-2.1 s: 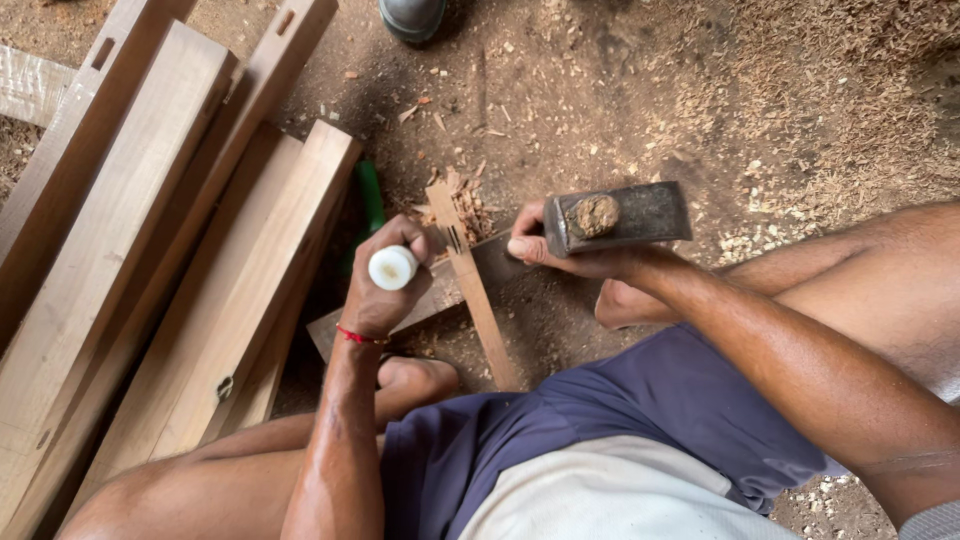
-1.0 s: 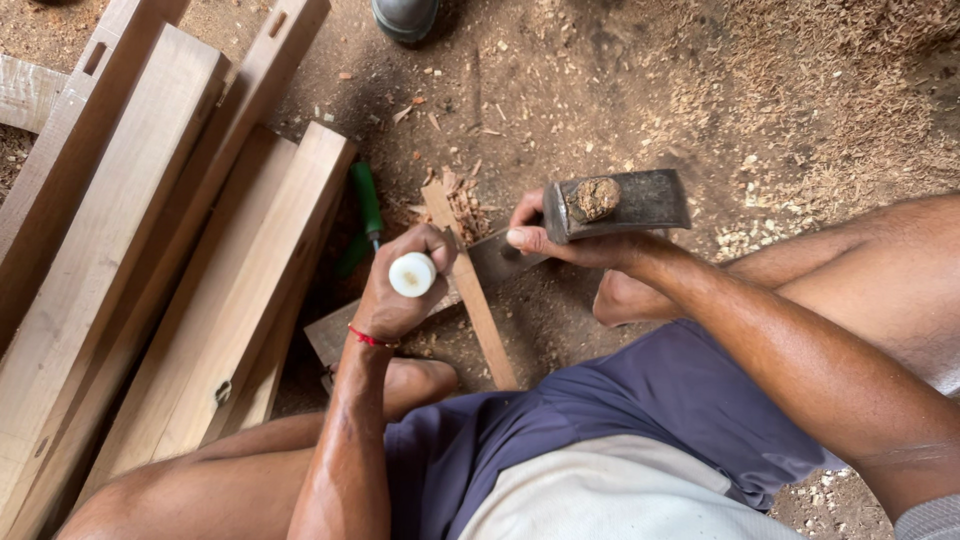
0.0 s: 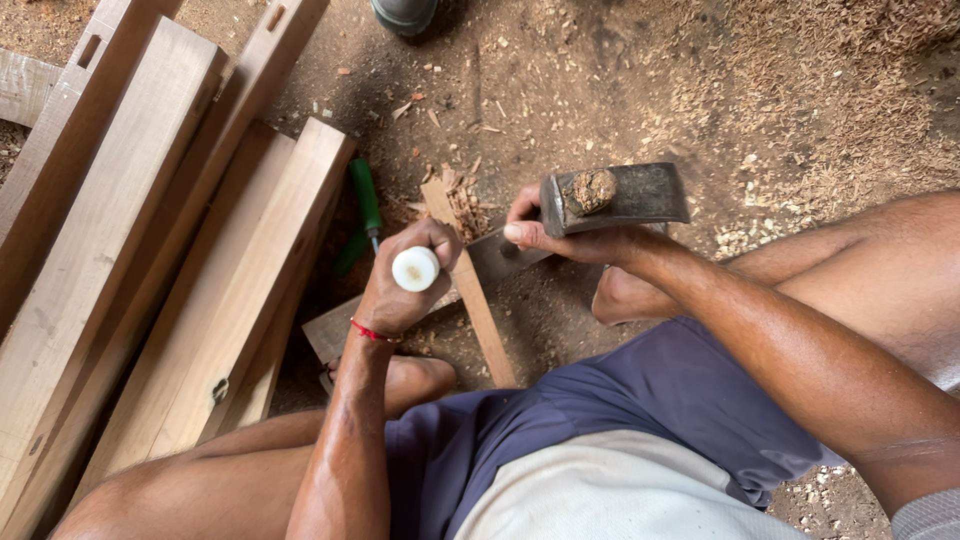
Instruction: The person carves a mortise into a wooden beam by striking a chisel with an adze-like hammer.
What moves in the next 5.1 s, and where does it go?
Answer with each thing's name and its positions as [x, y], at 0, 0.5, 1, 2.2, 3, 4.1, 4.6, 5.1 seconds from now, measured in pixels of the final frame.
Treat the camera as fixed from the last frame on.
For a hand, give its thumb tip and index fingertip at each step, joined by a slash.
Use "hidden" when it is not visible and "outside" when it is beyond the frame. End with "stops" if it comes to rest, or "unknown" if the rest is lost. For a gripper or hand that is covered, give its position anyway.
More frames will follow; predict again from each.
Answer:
adze hammer with wooden handle: [605, 199] [603, 199] [591, 213] [499, 234] [472, 249] [470, 246] [490, 270] [473, 246]
left hand: [448, 278]/[440, 265] [448, 277]/[440, 266] [447, 274]/[440, 266] [463, 260]/[462, 233] [468, 248]/[459, 235] [459, 231]/[460, 223] [460, 231]/[462, 226] [469, 233]/[466, 225]
right hand: [508, 237]/[513, 234] [508, 236]/[513, 236] [499, 248]/[505, 243] [490, 219]/[492, 210] [473, 222]/[450, 195] [481, 220]/[452, 188] [471, 232]/[466, 208] [485, 236]/[475, 211]

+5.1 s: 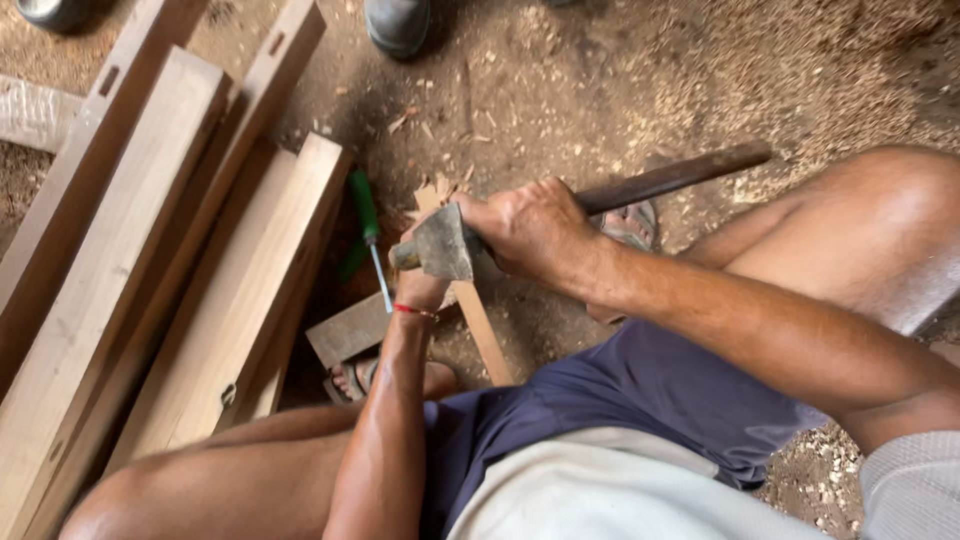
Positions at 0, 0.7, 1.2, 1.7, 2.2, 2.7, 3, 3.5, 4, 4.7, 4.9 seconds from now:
white-handled chisel: hidden [383, 240] [407, 258] [410, 259] [410, 258] [408, 256] [405, 252] hidden hidden [382, 241] [396, 256]
adze hammer with wooden handle: [465, 235] [579, 199] [572, 178] [566, 187] [561, 193] [556, 195] [540, 190] [465, 232] [479, 246] [553, 150] [573, 136]
left hand: [464, 229]/[461, 222] [433, 249]/[405, 234] [440, 264]/[430, 254] [442, 264]/[431, 254] [443, 261]/[431, 254] [444, 260]/[430, 252] [447, 259]/[430, 245] [446, 229]/[440, 221] [464, 229]/[458, 231] [425, 233]/[401, 220] [432, 255]/[418, 246]
right hand: [476, 226]/[465, 202] [496, 229]/[506, 225] [491, 212]/[501, 209] [484, 223]/[495, 221] [480, 233]/[491, 226] [477, 238]/[487, 231] [474, 237]/[475, 217] [438, 214]/[446, 205] [458, 222]/[452, 194] [485, 228]/[487, 165] [498, 224]/[500, 177]

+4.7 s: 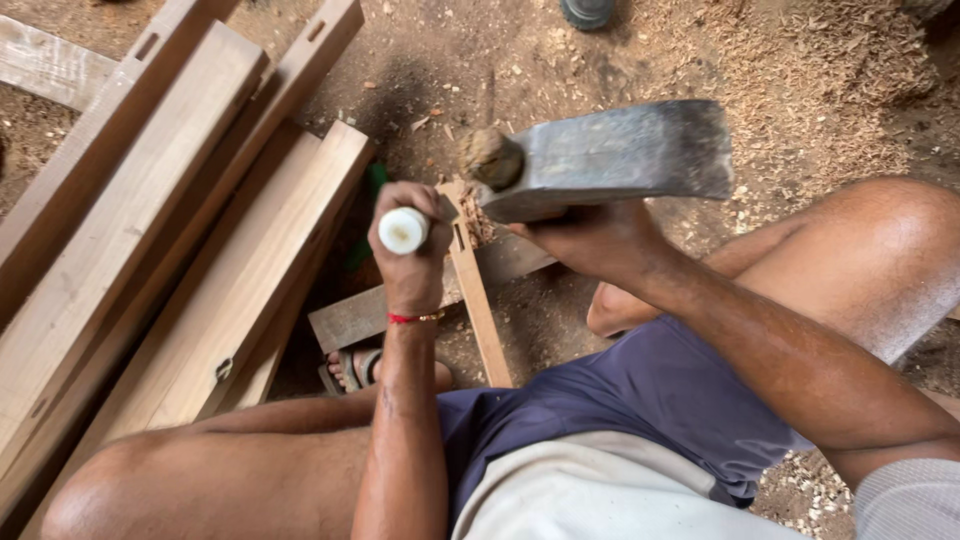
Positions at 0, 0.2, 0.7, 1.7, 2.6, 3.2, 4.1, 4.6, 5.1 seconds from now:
white-handled chisel: [405, 231] [415, 248] [421, 250] hidden hidden [403, 221] [417, 234] [432, 240] [433, 251]
adze hammer with wooden handle: [585, 159] [605, 148] [579, 163] [480, 254] [490, 236] [647, 204] [632, 188] [586, 175] [498, 212]
left hand: [447, 228]/[427, 212] [450, 250]/[439, 239] [454, 258]/[445, 244] [476, 234]/[466, 237] [483, 237]/[476, 223] [455, 210]/[430, 206] [465, 220]/[441, 225] [476, 226]/[453, 228] [472, 228]/[459, 219]
right hand: [509, 228]/[518, 167] [523, 225]/[529, 180] [514, 235]/[519, 199] [466, 234]/[481, 221] [492, 240]/[502, 231] [549, 232]/[556, 172] [547, 241]/[557, 206] [516, 235]/[518, 173] [486, 217]/[494, 203]

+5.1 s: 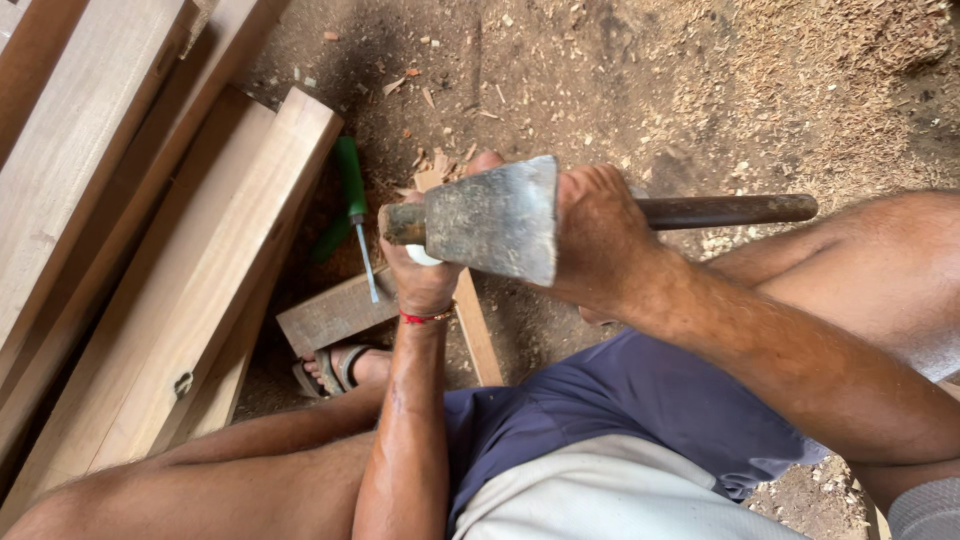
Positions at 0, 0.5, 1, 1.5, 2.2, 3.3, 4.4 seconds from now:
white-handled chisel: [423, 253] hidden hidden hidden [456, 230] [414, 227] hidden
adze hammer with wooden handle: [502, 219] [515, 239] [511, 259] [501, 243] [636, 210] [588, 181] [506, 263]
left hand: [468, 228]/[452, 216] [473, 228]/[462, 224] [472, 227]/[463, 218] [486, 225]/[472, 220] [484, 225]/[461, 211] [465, 222]/[440, 204] [462, 215]/[459, 211]
right hand: [489, 224]/[498, 208] [491, 237]/[492, 188] [481, 238]/[503, 225] [497, 234]/[522, 220] [548, 256]/[552, 211] [524, 233]/[519, 203] [482, 239]/[503, 220]

